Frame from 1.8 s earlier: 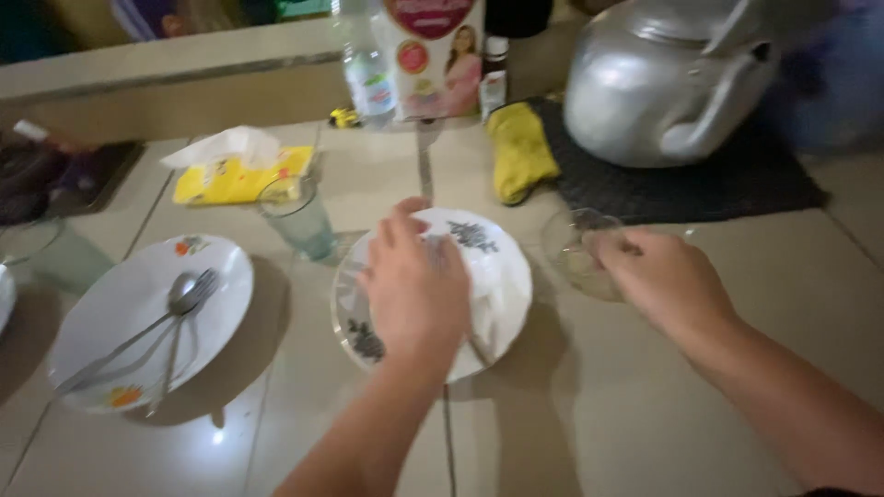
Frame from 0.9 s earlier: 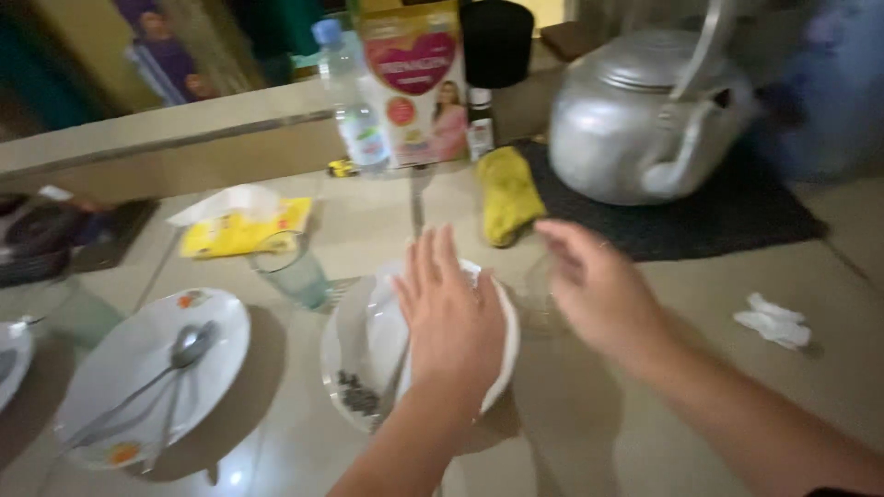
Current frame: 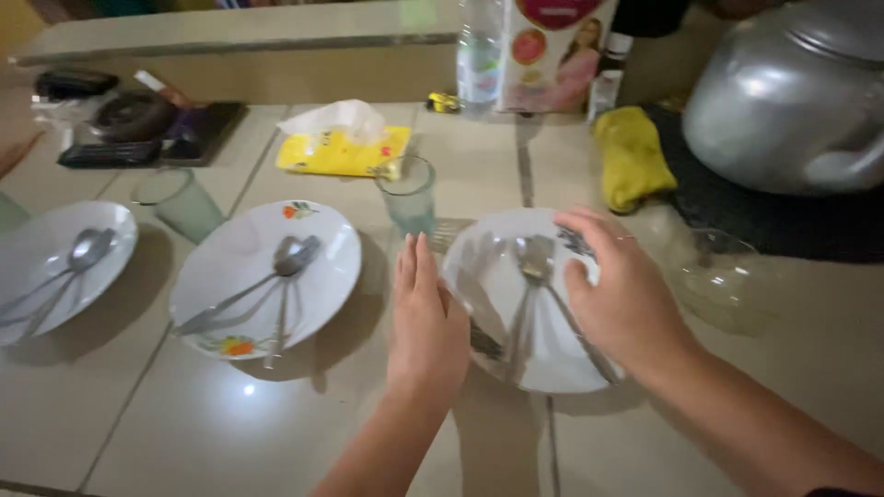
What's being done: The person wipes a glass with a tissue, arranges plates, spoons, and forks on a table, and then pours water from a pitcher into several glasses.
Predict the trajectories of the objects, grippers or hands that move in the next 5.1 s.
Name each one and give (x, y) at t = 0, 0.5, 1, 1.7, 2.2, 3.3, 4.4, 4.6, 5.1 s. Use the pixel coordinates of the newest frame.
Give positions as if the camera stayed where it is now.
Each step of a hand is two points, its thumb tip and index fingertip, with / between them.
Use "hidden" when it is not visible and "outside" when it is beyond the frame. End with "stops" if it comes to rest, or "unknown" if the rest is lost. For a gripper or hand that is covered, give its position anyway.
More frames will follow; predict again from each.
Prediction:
white plate with orange flowers, with spoon and fork: (267, 280) (267, 280) (285, 305) (288, 308) (281, 310) (249, 316) stops
white plate with blue flowers, with spoon and fork: (58, 269) (58, 269) (58, 269) (58, 269) (58, 269) (58, 269) (73, 308) (78, 309) (91, 307)
left hand: (442, 293)/(418, 237) (229, 290)/(216, 256) (211, 309)/(213, 297) (215, 315)/(208, 294) (206, 318)/(206, 290) (46, 283)/(63, 279) outside outside outside/(14, 305)
right hand: (574, 266)/(565, 221) (362, 295)/(387, 266) (369, 304)/(393, 265) (366, 306)/(395, 266) (355, 312)/(388, 272) (199, 270)/(205, 247) (113, 324)/(148, 324) (132, 316)/(163, 316) (145, 316)/(178, 317)

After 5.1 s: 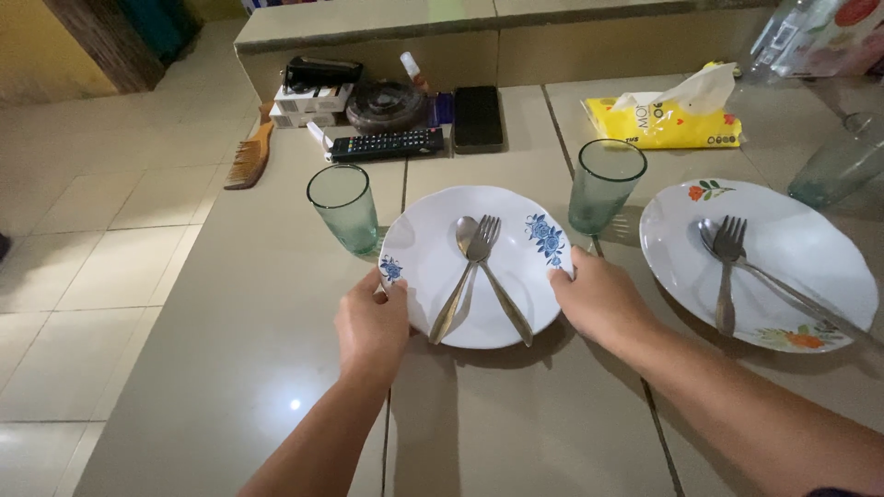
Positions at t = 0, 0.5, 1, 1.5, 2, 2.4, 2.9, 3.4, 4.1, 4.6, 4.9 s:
white plate with blue flowers, with spoon and fork: (475, 266) (449, 259) (449, 259) (449, 259) (449, 259) (449, 259) (449, 259) (449, 259) (493, 270) (496, 280) (498, 284)
green drinking glass: (604, 185) (604, 185) (604, 185) (581, 174) (587, 178) (589, 182) (605, 178) stops
left hand: (400, 284)/(391, 268) (523, 195)/(496, 146) (606, 221)/(550, 159) (603, 208)/(550, 182) (599, 217)/(550, 179) (549, 204)/(553, 172) (557, 190)/(568, 174) (404, 202)/(406, 176) (417, 269)/(405, 267) (418, 287)/(415, 288) (415, 293)/(416, 285)
right hand: (553, 272)/(563, 274) (624, 205)/(634, 176) (738, 233)/(762, 198) (782, 243)/(775, 195) (787, 246)/(777, 195) (672, 189)/(687, 133) (604, 199)/(621, 132) (513, 193)/(512, 142) (573, 274)/(579, 252) (578, 284)/(585, 258) (581, 289)/(586, 264)

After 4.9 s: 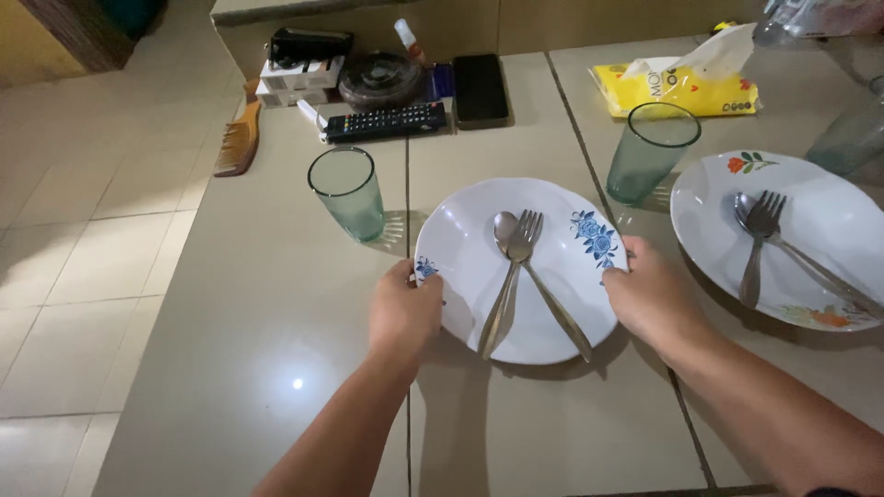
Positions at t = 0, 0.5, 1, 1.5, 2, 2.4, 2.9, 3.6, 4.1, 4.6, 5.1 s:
green drinking glass: (349, 193) (349, 193) (349, 193) (330, 204) (345, 212) (351, 213) (350, 208) (359, 203) (382, 185) stops
left hand: (434, 282)/(432, 274) (433, 286)/(430, 279) (359, 253)/(307, 248) (370, 236)/(321, 203) (373, 256)/(341, 205) (373, 260)/(347, 210) (366, 260)/(345, 215) (371, 253)/(337, 204) (351, 226)/(309, 201) (635, 187)/(618, 160) (683, 247)/(654, 246)
right hand: (610, 274)/(612, 247) (610, 280)/(609, 256) (584, 261)/(606, 208) (548, 249)/(558, 204) (548, 259)/(547, 213) (555, 263)/(554, 217) (562, 266)/(567, 218) (570, 271)/(581, 221) (603, 261)/(617, 205) (810, 243)/(832, 185) (841, 243)/(861, 200)

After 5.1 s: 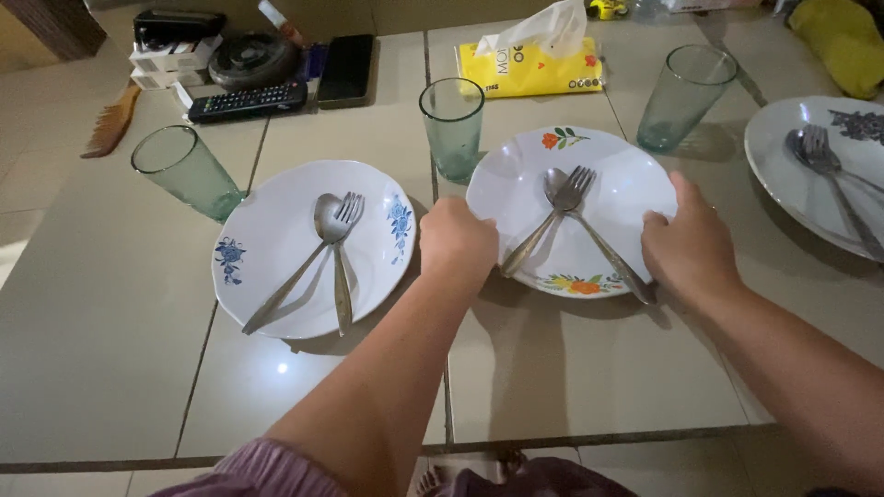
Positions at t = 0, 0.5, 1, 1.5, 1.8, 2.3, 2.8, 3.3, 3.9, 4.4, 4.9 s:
white plate with orange flowers, with spoon and fork: (572, 211) (579, 221) (572, 227) (570, 227) (568, 227) (569, 227) (572, 255) stops
green drinking glass: (453, 128) (453, 128) (453, 128) (453, 128) (453, 128) (453, 128) (453, 128) (456, 140) (457, 152) stops
left hand: (491, 225)/(473, 225) (494, 234)/(476, 227) (485, 237)/(469, 225) (485, 239)/(468, 223) (486, 240)/(468, 225) (480, 223)/(465, 239) (386, 159)/(389, 157) (422, 136)/(427, 128) (403, 171)/(420, 141) (405, 172)/(422, 138) (365, 144)/(385, 119)
right hand: (649, 218)/(675, 174) (659, 224)/(690, 182) (654, 227)/(683, 183) (652, 228)/(681, 184) (653, 228)/(681, 185) (644, 218)/(694, 166) (539, 170)/(563, 102) (453, 167)/(485, 93) (456, 183)/(478, 117) (457, 177)/(479, 110) (479, 175)/(492, 92)

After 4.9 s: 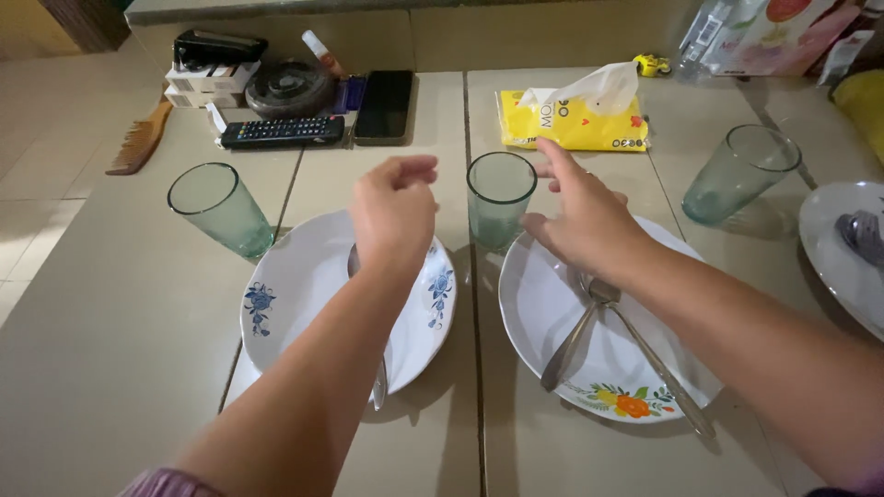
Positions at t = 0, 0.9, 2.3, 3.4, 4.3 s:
white plate with black flowers, with spoon and fork: (848, 255) (848, 255) (848, 255) outside (841, 290)
left hand: (413, 189)/(435, 164) (529, 244)/(542, 241) (682, 267)/(689, 217) (864, 292)/(828, 258) (845, 318)/(821, 348)
right hand: (526, 226)/(545, 143) (650, 251)/(672, 190) (761, 280)/(770, 224) outside outside

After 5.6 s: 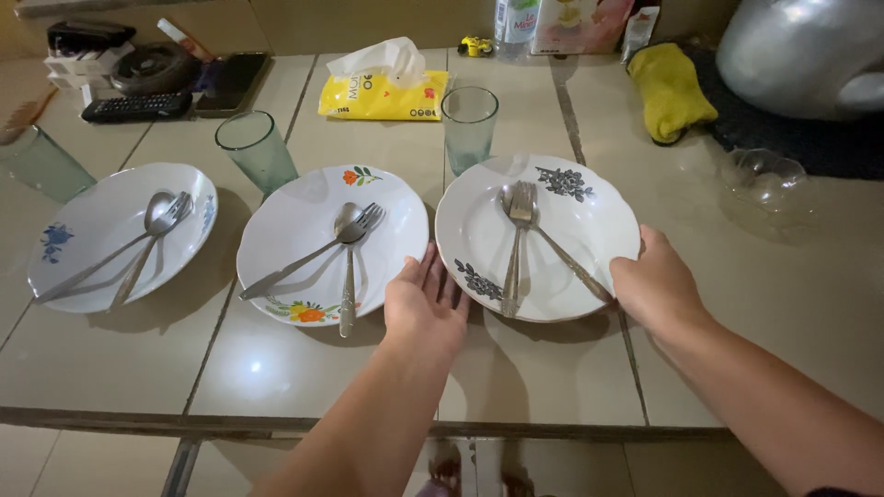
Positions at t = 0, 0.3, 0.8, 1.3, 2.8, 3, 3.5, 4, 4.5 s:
white plate with black flowers, with spoon and fork: (537, 237) (536, 241) (535, 240) (531, 241) (524, 255) stops
left hand: (408, 262)/(435, 243) (406, 263)/(432, 243) (411, 252)/(436, 242) (407, 250)/(429, 239) (461, 219)/(423, 187) (437, 193)/(420, 163) (394, 128)/(407, 123) (421, 112)/(425, 98) (424, 110)/(427, 95)
right hand: (624, 268)/(634, 229) (623, 271)/(631, 232) (620, 273)/(629, 236) (614, 276)/(617, 245) (588, 225)/(632, 174) (581, 209)/(624, 156) (501, 154)/(541, 104) (462, 149)/(502, 89) (442, 145)/(477, 103)

